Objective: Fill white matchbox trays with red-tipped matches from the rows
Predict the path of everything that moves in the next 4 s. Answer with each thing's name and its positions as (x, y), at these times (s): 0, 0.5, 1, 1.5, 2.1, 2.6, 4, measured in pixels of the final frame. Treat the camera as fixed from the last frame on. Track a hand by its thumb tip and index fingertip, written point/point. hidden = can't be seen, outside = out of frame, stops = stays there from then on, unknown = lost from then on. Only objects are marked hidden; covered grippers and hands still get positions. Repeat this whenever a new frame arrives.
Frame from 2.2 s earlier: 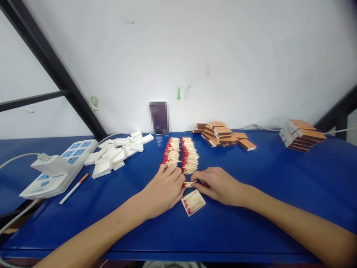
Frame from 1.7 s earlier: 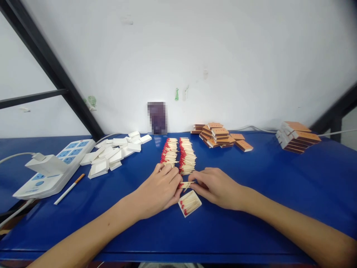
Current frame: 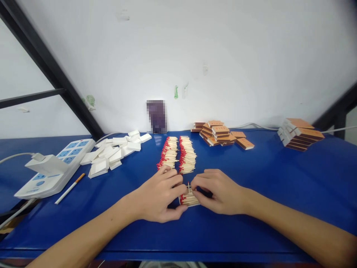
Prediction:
white matchbox tray: (190, 199) (191, 200) (192, 199) (196, 208) (198, 207) (198, 205) (191, 199)
single red-tipped match: (189, 188) (188, 188) (188, 180) (186, 178) (185, 178) (186, 182) (191, 181)
left hand: (186, 206)/(183, 198) (186, 205)/(183, 199) (188, 203)/(185, 199) (191, 217)/(183, 209) (193, 217)/(203, 207) (193, 214)/(192, 208) (187, 208)/(179, 204)
right hand: (196, 193)/(196, 196) (195, 192)/(193, 199) (194, 185)/(191, 191) (191, 184)/(187, 186) (191, 185)/(187, 189) (194, 183)/(191, 190) (196, 181)/(188, 183)

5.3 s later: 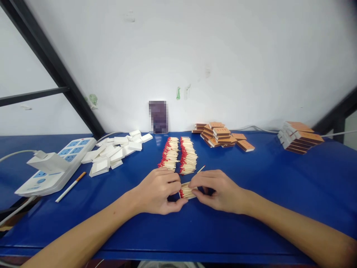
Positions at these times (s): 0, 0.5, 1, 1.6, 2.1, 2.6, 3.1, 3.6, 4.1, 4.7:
single red-tipped match: (200, 170) (200, 171) (204, 172) (198, 177) (192, 178) hidden hidden hidden hidden hidden
left hand: (186, 198)/(172, 198) (186, 198)/(172, 199) (186, 198)/(177, 196) (186, 197)/(177, 195) (187, 194)/(175, 194) (188, 199)/(176, 197) (163, 168)/(159, 169) (169, 191)/(164, 190) (165, 190)/(164, 191) (165, 190)/(160, 192)
right hand: (196, 191)/(192, 194) (202, 169)/(201, 172) (205, 173)/(205, 175) (202, 178)/(201, 181) (199, 178)/(203, 183) (195, 185)/(198, 192) (196, 184)/(198, 188) (198, 194)/(199, 188) (198, 180)/(205, 182) (195, 187)/(197, 186)

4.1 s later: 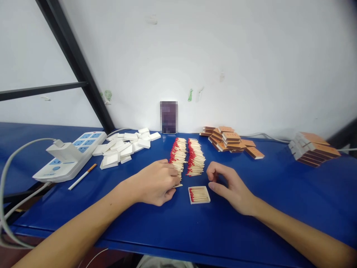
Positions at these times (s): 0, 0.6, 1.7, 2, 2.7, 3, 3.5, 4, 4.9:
left hand: (173, 189)/(172, 190) (172, 188)/(168, 190) (173, 183)/(169, 184) (172, 183)/(169, 184) (173, 186)/(170, 188) (173, 184)/(170, 187) (175, 186)/(172, 188) (177, 183)/(174, 184) (178, 182)/(172, 185)
right hand: (208, 182)/(215, 184) (204, 188)/(206, 187) (210, 186)/(229, 197) (206, 190)/(223, 202) (204, 192)/(220, 204) (202, 200)/(196, 186) (198, 213)/(185, 192) (199, 203)/(189, 189) (197, 207)/(186, 190)

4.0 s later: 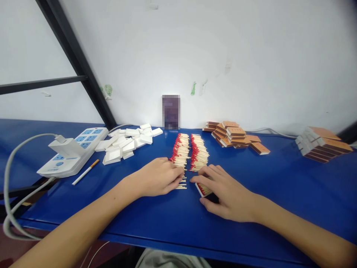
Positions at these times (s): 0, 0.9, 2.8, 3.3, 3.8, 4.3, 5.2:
white matchbox tray: (204, 189) (205, 192) (207, 196) stops
right hand: (203, 198)/(192, 185) (200, 202)/(189, 186) (199, 205)/(185, 185) (199, 206)/(187, 187) (199, 206)/(187, 186) stops

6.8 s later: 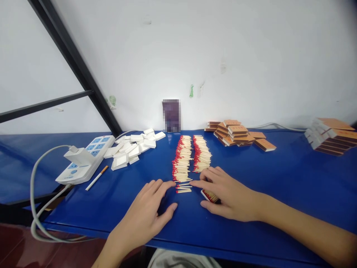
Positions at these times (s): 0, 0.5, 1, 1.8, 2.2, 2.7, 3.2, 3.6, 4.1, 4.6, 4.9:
right hand: (204, 203)/(191, 189) (204, 204)/(192, 189) (203, 201)/(191, 182) (202, 202)/(190, 183) (203, 202)/(191, 185) (203, 201)/(192, 186) (204, 202)/(191, 184) (204, 202)/(191, 186) (204, 203)/(192, 188) (214, 204)/(200, 192) (210, 205)/(203, 194)

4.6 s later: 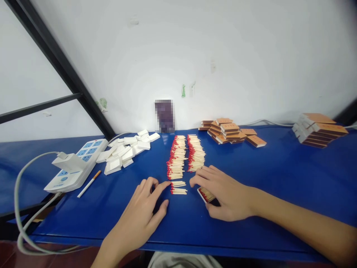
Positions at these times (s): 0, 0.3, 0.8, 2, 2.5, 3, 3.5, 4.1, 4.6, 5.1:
small bunch of red-tipped matches: (179, 189) (179, 189) (180, 191) (179, 190) (178, 199) stops
single red-tipped match: hidden hidden hidden hidden hidden (179, 212) (179, 212) (183, 212) (193, 184) (203, 189)
left hand: (167, 201)/(172, 181) (167, 201)/(173, 184) (168, 201)/(175, 185) (169, 203)/(177, 184) (173, 205)/(177, 197) (173, 200)/(174, 204) stops
right hand: (208, 203)/(194, 192) (204, 204)/(198, 194) (201, 209)/(194, 194) (196, 224)/(180, 198) (196, 239)/(181, 208) (195, 235)/(179, 208) (198, 238)/(184, 217) (199, 226)/(189, 224) (202, 189)/(197, 193) (207, 192)/(198, 194)

